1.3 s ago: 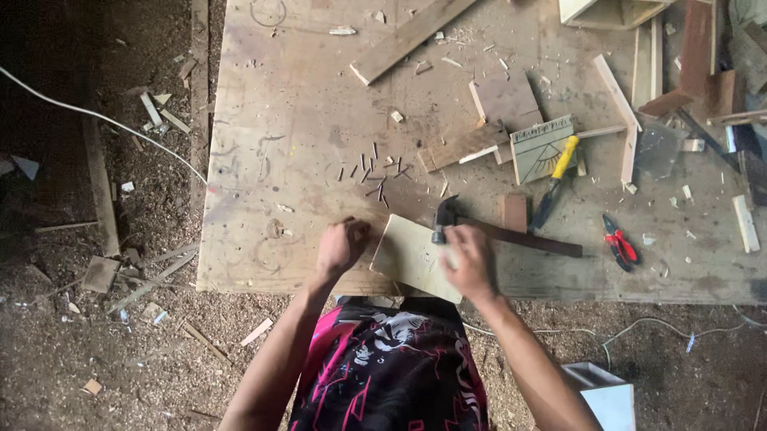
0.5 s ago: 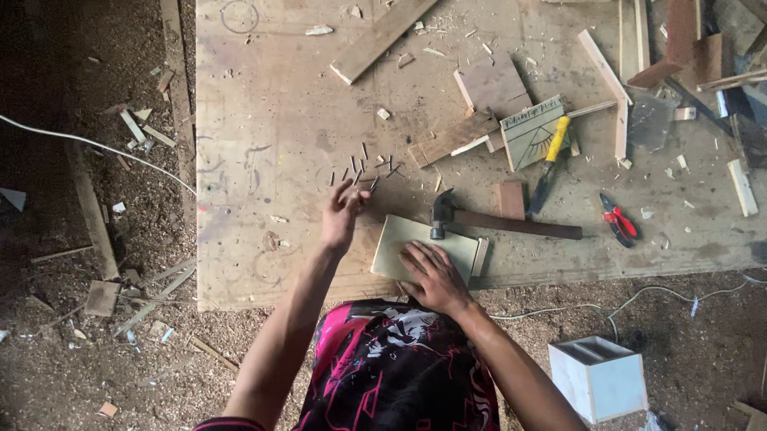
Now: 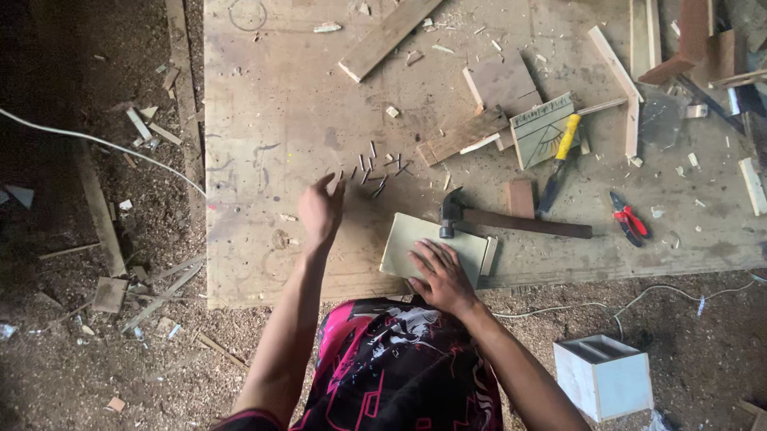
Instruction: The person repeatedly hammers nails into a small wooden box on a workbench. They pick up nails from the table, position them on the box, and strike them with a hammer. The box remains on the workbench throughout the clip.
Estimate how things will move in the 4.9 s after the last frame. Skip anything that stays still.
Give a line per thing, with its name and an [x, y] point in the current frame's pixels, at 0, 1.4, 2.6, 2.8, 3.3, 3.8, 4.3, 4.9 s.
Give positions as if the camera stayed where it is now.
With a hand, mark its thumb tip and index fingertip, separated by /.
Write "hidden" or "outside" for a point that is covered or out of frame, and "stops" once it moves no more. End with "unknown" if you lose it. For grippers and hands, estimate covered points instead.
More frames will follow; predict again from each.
bunch of small nails: [375, 170] [375, 170] [349, 201] [345, 201] [345, 204] [354, 195] [357, 200] [345, 206]
left hand: [341, 186]/[337, 183] [347, 170]/[355, 190] [308, 191]/[344, 165] [297, 198]/[340, 168] [321, 184]/[339, 196] [336, 179]/[354, 176] [339, 180]/[360, 174] [322, 185]/[347, 172]
right hand: [409, 280]/[409, 252] [408, 195]/[404, 188] [369, 189]/[381, 190] [362, 188]/[372, 186] [396, 157]/[400, 154] [373, 165]/[371, 163] [390, 160]/[393, 158] [356, 157]/[358, 156]

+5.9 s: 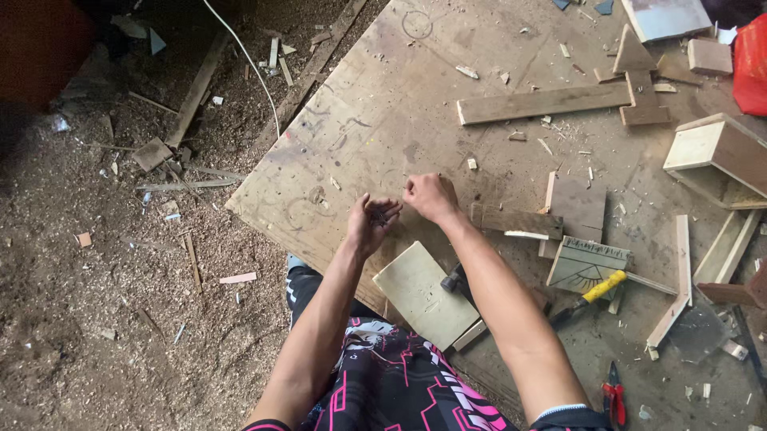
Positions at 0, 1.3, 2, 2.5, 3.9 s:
right hand: [407, 193]/[410, 194] [418, 182]/[426, 181] [427, 176]/[434, 179] [404, 209]/[408, 216] [432, 205]/[439, 205]

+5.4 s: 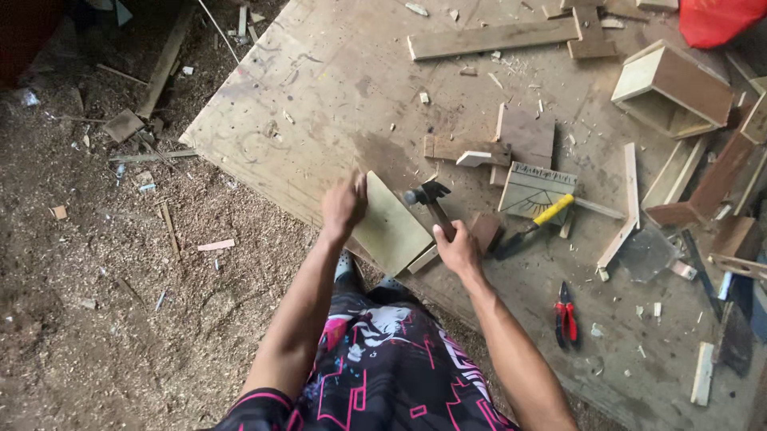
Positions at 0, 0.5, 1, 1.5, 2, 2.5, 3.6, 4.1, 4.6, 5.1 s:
small pale wooden box: [388, 226] [382, 226] [362, 194] [369, 197] [368, 201] [368, 198] [376, 211] stops
claw hammer with brown handle: [446, 225] [425, 224] [425, 216] [477, 276] [413, 220] [417, 232] [426, 230] stops
left hand: [362, 178]/[350, 167] [350, 228]/[350, 242] [317, 201]/[320, 205] [328, 211]/[327, 210] [341, 224]/[342, 220] [341, 222]/[339, 216] [332, 167]/[335, 172] [341, 162]/[340, 161] [365, 187]/[362, 186] [376, 189]/[377, 186]
right hand: [433, 231]/[449, 228] [416, 228]/[431, 230] [406, 232]/[426, 239] [465, 268]/[472, 266] [400, 220]/[427, 213] [403, 242]/[410, 242] [414, 233]/[421, 240] [415, 230]/[423, 236] [421, 227]/[431, 245] [420, 228]/[430, 247]

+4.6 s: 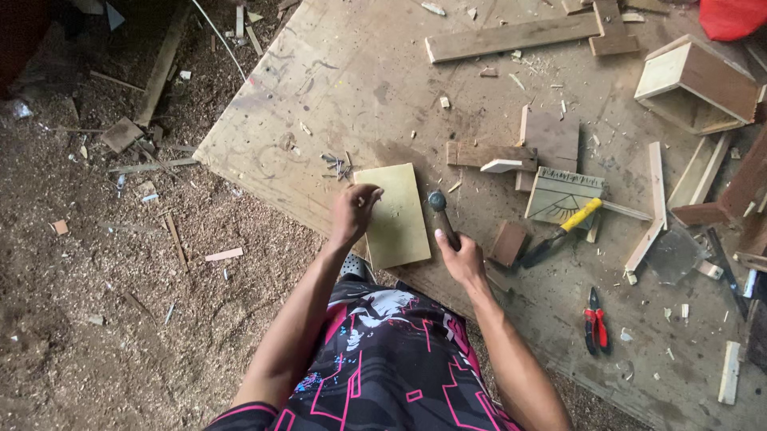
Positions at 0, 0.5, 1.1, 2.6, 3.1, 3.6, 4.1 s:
small pale wooden box: [393, 215] [393, 215] [393, 215] [387, 183] [390, 174] stops
claw hammer with brown handle: [449, 231] [448, 234] [436, 223] [437, 197] [424, 185] [424, 179] [420, 176]
single small nail: [379, 195] [393, 197] [387, 197] [389, 183] stops
left hand: [381, 193]/[378, 191] [394, 195]/[394, 192] [387, 199]/[389, 193] [389, 238]/[374, 196] [370, 230]/[371, 183] [369, 235]/[362, 181] [385, 227]/[366, 187]
right hand: [438, 234]/[447, 252] [437, 236]/[446, 254] [432, 230]/[444, 222] [434, 216]/[442, 216] [424, 202]/[430, 205] [422, 195]/[429, 199] [422, 195]/[425, 198]

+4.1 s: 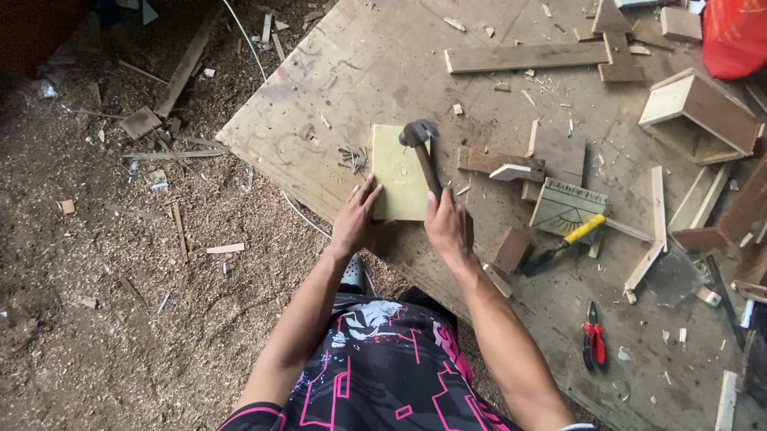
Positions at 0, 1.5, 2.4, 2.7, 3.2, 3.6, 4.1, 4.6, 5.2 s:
claw hammer with brown handle: [431, 177] [437, 181] [453, 168] [442, 211] [449, 230] stops
single small nail: hidden hidden hidden hidden hidden hidden hidden [383, 168] [405, 177]
left hand: [393, 224]/[378, 184] [394, 224]/[378, 186] [389, 222]/[375, 187] [369, 184]/[362, 182] [367, 159]/[365, 153] [364, 150]/[366, 145] [363, 161]/[365, 152] [384, 169]/[384, 164] [405, 175]/[406, 170]
right hand: [432, 194]/[434, 199] [430, 199]/[436, 202] [442, 185]/[446, 191] [432, 216]/[443, 215] [436, 228]/[441, 232] stops

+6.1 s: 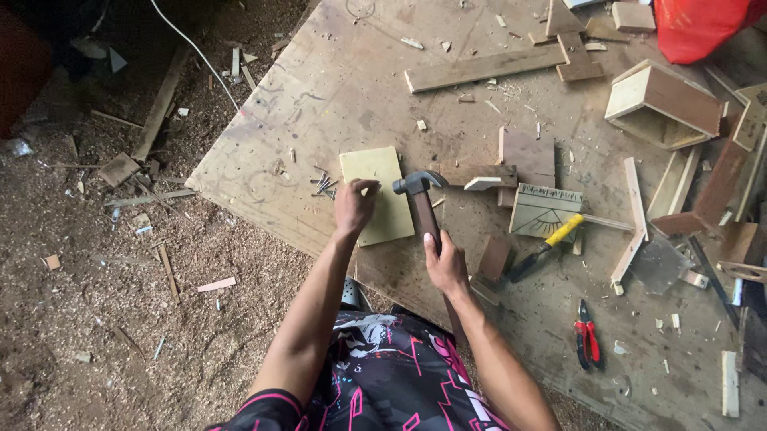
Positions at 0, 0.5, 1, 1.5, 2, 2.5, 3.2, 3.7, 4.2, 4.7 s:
claw hammer with brown handle: [430, 230] [417, 219] [412, 217] [414, 213] [407, 219] [418, 225] [411, 221] [413, 220] [412, 219] [412, 226]
left hand: [378, 187]/[376, 184] [376, 186]/[378, 183] [377, 187]/[378, 183] [374, 188]/[379, 183] [377, 246]/[357, 212] stops
right hand: [427, 235]/[432, 242] [415, 226]/[422, 226] [411, 225]/[416, 220] [412, 227]/[423, 219] [408, 229]/[417, 228] [416, 238]/[424, 240] [410, 235]/[419, 233] [413, 234]/[420, 233] [415, 231]/[419, 233] [410, 239]/[419, 236]

